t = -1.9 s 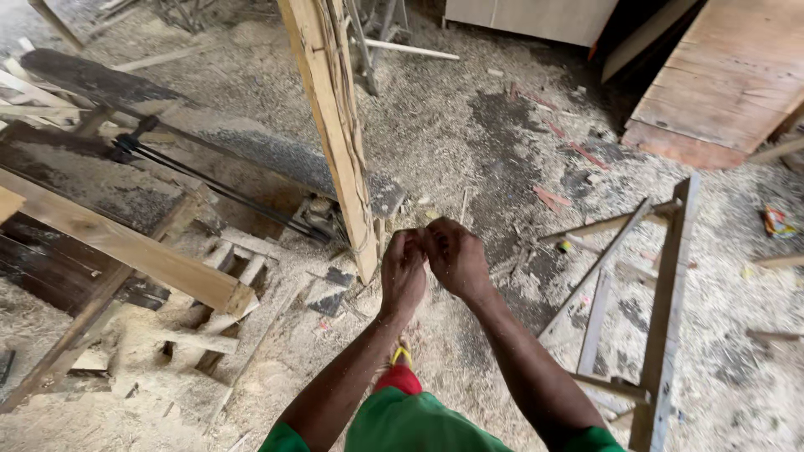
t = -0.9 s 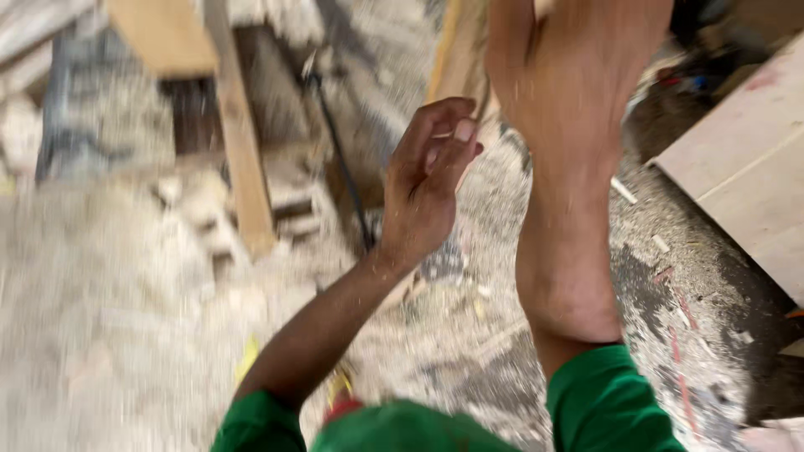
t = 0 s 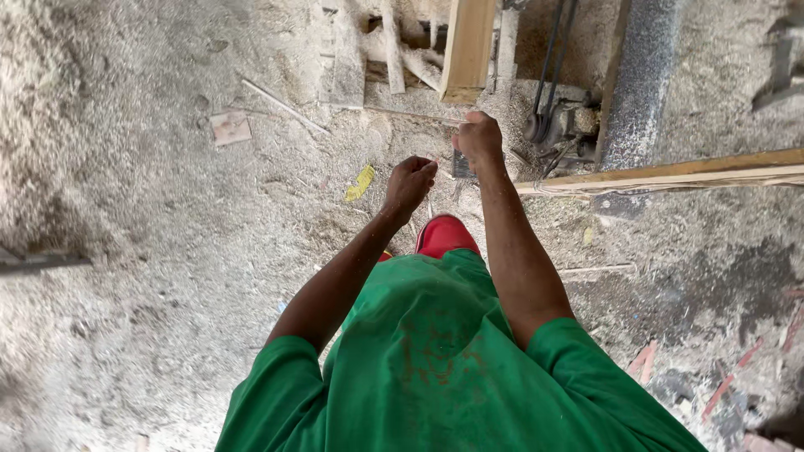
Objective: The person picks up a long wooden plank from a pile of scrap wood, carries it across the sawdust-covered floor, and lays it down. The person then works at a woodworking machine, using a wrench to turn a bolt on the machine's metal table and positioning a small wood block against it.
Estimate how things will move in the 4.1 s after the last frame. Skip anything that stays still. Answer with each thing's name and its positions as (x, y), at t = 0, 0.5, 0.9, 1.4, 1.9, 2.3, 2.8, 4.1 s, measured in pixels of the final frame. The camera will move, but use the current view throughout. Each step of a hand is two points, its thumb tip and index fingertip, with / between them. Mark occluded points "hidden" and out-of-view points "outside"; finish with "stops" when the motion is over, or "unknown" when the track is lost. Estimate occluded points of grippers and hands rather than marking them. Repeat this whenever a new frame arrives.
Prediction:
long wooden plank: (470, 40) outside outside outside outside stops
left hand: (434, 164)/(434, 169) (451, 110)/(436, 111) (458, 113)/(448, 108) (431, 54)/(429, 61) (293, 27)/(294, 34) outside outside outside
right hand: (469, 129)/(470, 116) (443, 51)/(503, 62) (435, 81)/(493, 66) (439, 26)/(451, 22) outside outside outside outside

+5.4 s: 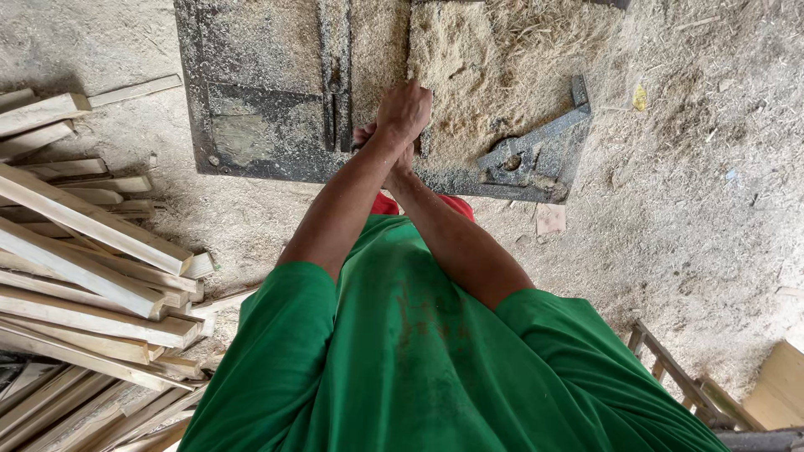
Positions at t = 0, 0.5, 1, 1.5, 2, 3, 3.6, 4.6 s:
metal ring wrench: hidden hidden (437, 85) (419, 116) (436, 109) (475, 94) hidden hidden
metal bolt: (335, 69) (335, 69) (335, 69) (335, 69) (335, 69) (335, 69) (338, 90) hidden
left hand: (420, 101)/(414, 108) (421, 97)/(416, 95) (417, 89)/(417, 82) (413, 88)/(419, 90) (422, 104)/(418, 102) (423, 94)/(409, 89) (347, 93)/(337, 77) (350, 85)/(350, 89)
right hand: (366, 130)/(357, 127) (397, 125)/(380, 132) (442, 86)/(461, 84) (412, 130)/(403, 135) (397, 133)/(395, 136) (477, 109)/(484, 119) (349, 125)/(344, 134) (321, 123)/(319, 129)

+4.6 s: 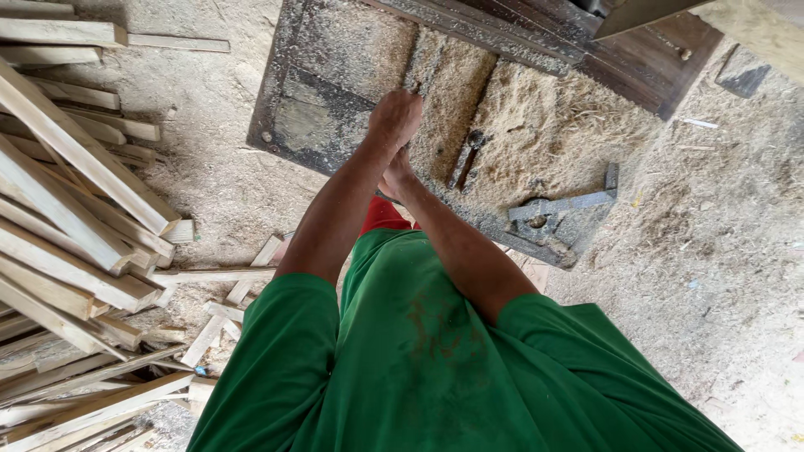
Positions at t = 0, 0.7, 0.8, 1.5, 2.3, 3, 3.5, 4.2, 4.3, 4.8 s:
metal ring wrench: hidden (433, 110) (431, 109) (343, 139) (439, 103) (435, 116) (431, 126) (475, 128) stops
metal saw fence with slotted arms: (471, 29) (471, 29) (471, 29) (471, 29) (471, 29) (471, 29) (471, 29) (471, 29) (471, 29) (455, 24)
right hand: (374, 136)/(369, 141) (439, 111)/(455, 120) (441, 108)/(454, 117) (369, 128)/(358, 125) (460, 106)/(461, 110) (387, 131)/(382, 128) (437, 138)/(438, 139) (480, 146)/(486, 138) (481, 155)/(483, 133) (471, 140)/(483, 135)

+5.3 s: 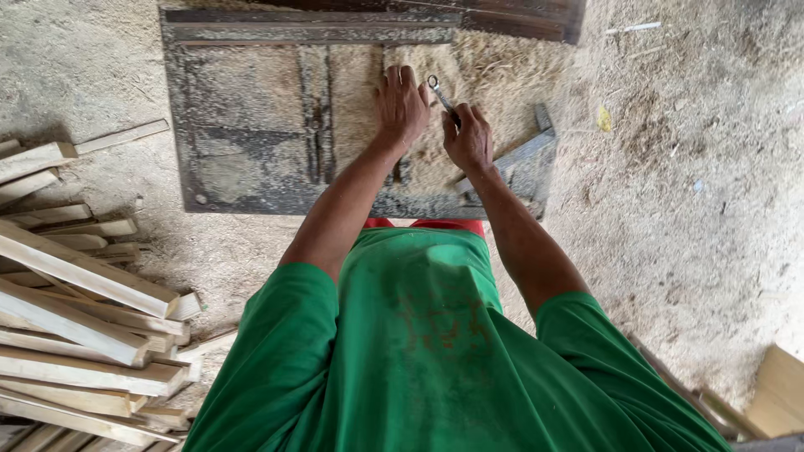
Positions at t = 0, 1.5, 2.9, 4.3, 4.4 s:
metal ring wrench: (443, 100) (461, 14) (455, 34) (453, 16) (454, 12)
metal saw fence with slotted arms: (317, 28) (429, 3) outside outside outside
left hand: (423, 87)/(405, 75) (419, 19)/(420, 39) (384, 51)/(364, 55) (385, 47)/(368, 53) (390, 55)/(374, 58)
right hand: (445, 114)/(455, 116) (480, 20)/(480, 9) (465, 30)/outside (467, 13)/outside (467, 10)/outside

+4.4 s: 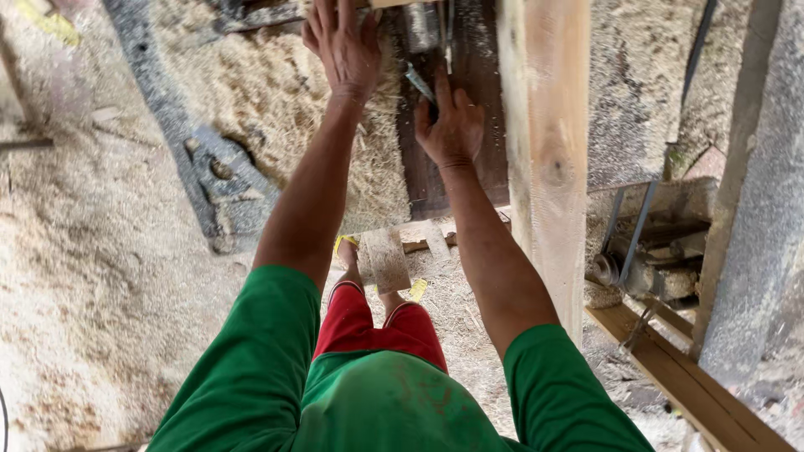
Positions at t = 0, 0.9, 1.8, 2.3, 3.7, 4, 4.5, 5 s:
metal ring wrench: (420, 83) (417, 81) (425, 94) (405, 94) (400, 91) (405, 82) stops
metal try square: (241, 163) (295, 130) (355, 83) (354, 81) (355, 71) stops
left hand: (359, 16)/outside (325, 143)/(302, 139) (375, 79)/(388, 56) (377, 82)/(386, 56) (372, 89)/(388, 45) (379, 74)/(389, 46) stops
right hand: (426, 98)/(443, 67) (429, 95)/(437, 69) (440, 104)/(449, 80) (428, 106)/(447, 46) (423, 98)/(435, 47) (425, 94)/(444, 45) (423, 91)/(444, 39) (420, 89)/(442, 37)

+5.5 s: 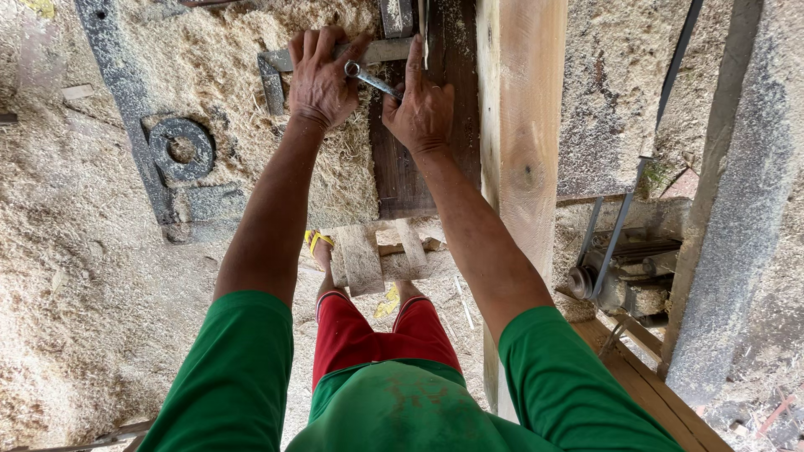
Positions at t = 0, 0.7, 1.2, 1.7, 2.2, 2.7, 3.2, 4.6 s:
right hand: (400, 91)/(418, 41) (404, 98)/(414, 53) (403, 95)/(416, 52) (404, 95)/(415, 51) (401, 94)/(424, 43) (400, 96)/(407, 49) stops

